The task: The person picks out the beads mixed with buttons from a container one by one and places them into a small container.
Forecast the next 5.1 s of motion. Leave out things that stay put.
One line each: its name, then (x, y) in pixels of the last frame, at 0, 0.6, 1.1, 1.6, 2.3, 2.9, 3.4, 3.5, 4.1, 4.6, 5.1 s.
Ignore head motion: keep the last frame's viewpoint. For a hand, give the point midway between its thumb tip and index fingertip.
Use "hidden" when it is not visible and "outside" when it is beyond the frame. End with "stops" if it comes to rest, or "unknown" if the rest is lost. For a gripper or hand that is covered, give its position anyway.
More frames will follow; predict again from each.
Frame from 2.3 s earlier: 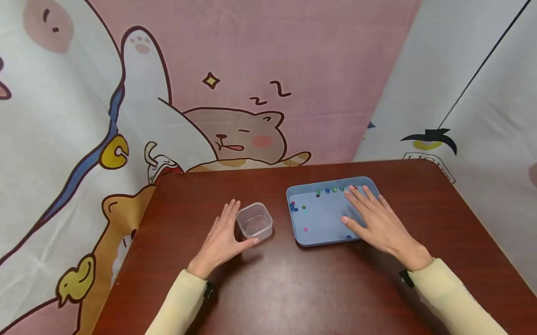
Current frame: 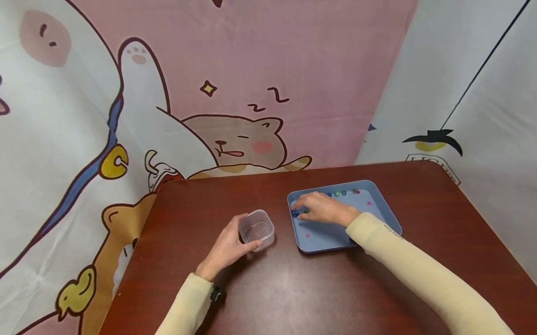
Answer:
blue glass bead: (294, 215) (294, 214) (294, 213) (290, 199) (268, 210) (262, 223) (267, 230) (258, 227) stops
right hand: (300, 215) (301, 218) (300, 214) (297, 202) (275, 214) (268, 227) (272, 227) (273, 224) (296, 197) (300, 203) (300, 210)

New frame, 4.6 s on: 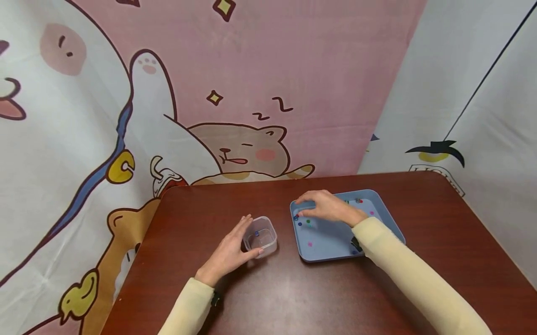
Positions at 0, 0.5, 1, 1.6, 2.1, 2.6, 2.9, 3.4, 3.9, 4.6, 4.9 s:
blue glass bead: (296, 218) (296, 218) (296, 218) (296, 217) (296, 213) (300, 203) (298, 201) (291, 204) (279, 211) (268, 229) (267, 232)
right hand: (302, 211) (302, 217) (300, 219) (300, 219) (302, 213) (305, 204) (304, 202) (298, 205) (285, 213) (273, 232) (272, 235)

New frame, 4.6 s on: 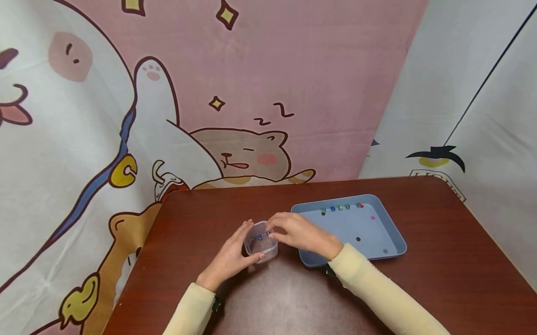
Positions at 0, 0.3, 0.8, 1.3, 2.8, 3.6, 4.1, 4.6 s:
right hand: (273, 236) (273, 239) (273, 239) (297, 208) (362, 209) (360, 201) (363, 207) (363, 210)

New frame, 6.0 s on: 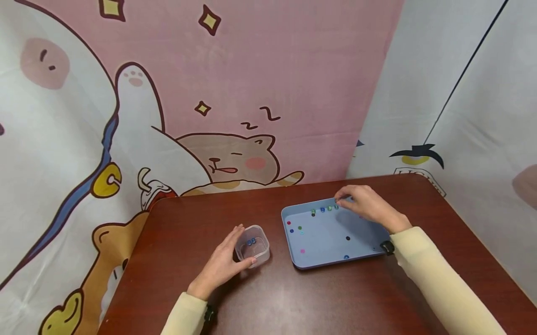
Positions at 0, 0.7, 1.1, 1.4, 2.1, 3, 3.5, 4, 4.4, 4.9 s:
amber glass bead: (336, 200) (288, 220) (262, 234) (256, 243) stops
left hand: (256, 244) (256, 243) (256, 243) (256, 243) (256, 244) (256, 244) (256, 244) (268, 240) (304, 241) (342, 241)
right hand: (343, 203) (293, 223) (268, 237) (262, 245) (272, 237) (351, 211) (377, 215) (382, 218) (384, 217) (386, 220)

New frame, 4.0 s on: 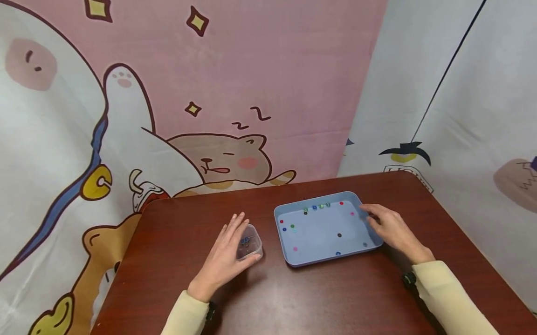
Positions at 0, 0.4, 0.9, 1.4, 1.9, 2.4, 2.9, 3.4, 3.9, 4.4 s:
blue glass bead: (338, 253) (338, 253) (338, 253) (338, 253) (338, 253) (337, 250) (336, 246) (310, 230) (265, 231) (248, 239)
left hand: (260, 239) (295, 239) (332, 238) (344, 248) (347, 253) (345, 256) (344, 249) (317, 234) (273, 234) (255, 242)

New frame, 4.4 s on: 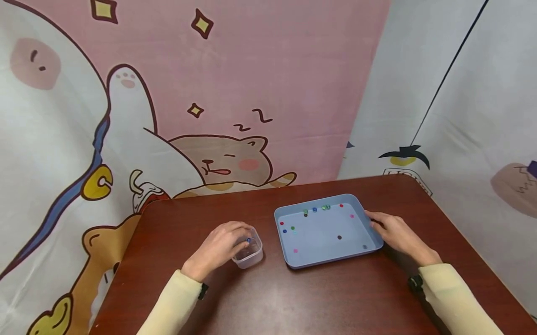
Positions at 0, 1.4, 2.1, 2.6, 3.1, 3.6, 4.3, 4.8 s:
left hand: (255, 243) (243, 241) (243, 245) (245, 245) (245, 244) (250, 243) stops

